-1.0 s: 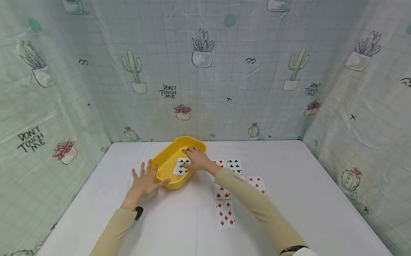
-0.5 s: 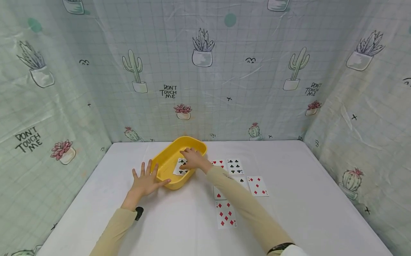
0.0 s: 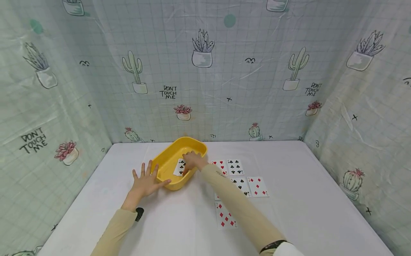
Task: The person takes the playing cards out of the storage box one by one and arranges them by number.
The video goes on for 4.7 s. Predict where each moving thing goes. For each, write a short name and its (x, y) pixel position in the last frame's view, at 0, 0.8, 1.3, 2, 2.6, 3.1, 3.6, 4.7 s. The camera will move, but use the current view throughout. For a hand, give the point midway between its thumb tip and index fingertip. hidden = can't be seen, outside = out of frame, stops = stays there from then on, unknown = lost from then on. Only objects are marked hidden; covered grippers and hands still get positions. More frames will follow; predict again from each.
eight of clubs card: (181, 167) (182, 163) (184, 155) (198, 155) (221, 169) (239, 177) (249, 188) (250, 212)
right hand: (180, 165) (180, 164) (181, 154) (195, 154) (217, 169) (235, 175) (245, 186) (246, 211)

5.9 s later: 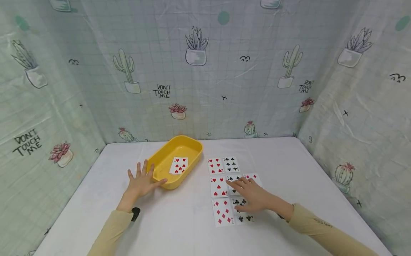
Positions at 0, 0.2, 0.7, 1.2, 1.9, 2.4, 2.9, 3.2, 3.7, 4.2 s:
right hand: (229, 195) (225, 188) (213, 173) (204, 163) (184, 158) (176, 159) (175, 163) (176, 164) (175, 164) (175, 158)

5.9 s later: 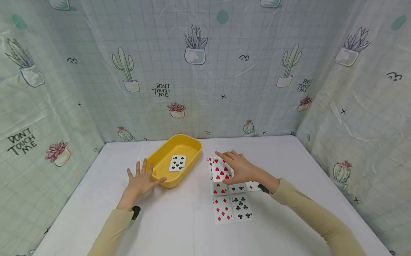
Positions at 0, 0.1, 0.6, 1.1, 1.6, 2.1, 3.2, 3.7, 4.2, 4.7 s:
eight of hearts card: (222, 170) (225, 172) (240, 181) (250, 189) (256, 197) (261, 204) stops
right hand: (217, 168) (221, 170) (236, 179) (246, 187) (252, 195) (257, 203) (255, 199) (244, 182) (227, 165) (208, 158)

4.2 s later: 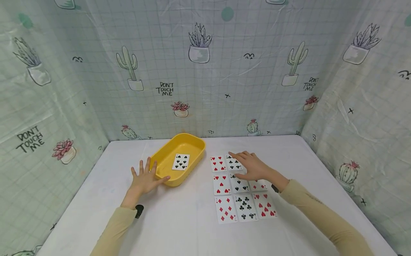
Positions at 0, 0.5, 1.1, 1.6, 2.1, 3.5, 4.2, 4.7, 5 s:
eight of spades card: (181, 162) (181, 162) (181, 162) (181, 162) (179, 162) (177, 163) (177, 157) (185, 152) (192, 153)
right hand: (231, 165) (211, 157) (189, 156) (179, 156) (177, 160) (177, 163) (176, 156) (183, 151) (190, 152)

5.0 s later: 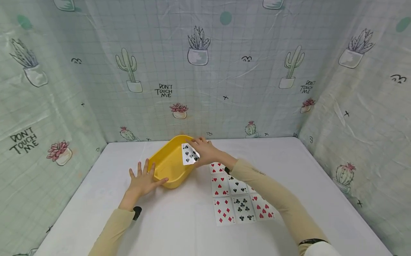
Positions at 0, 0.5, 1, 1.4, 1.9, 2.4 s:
eight of spades card: (190, 154) (207, 164) (239, 174) (256, 181) (274, 193) (282, 202)
right hand: (188, 153) (206, 162) (237, 172) (254, 180) (273, 191) (281, 199)

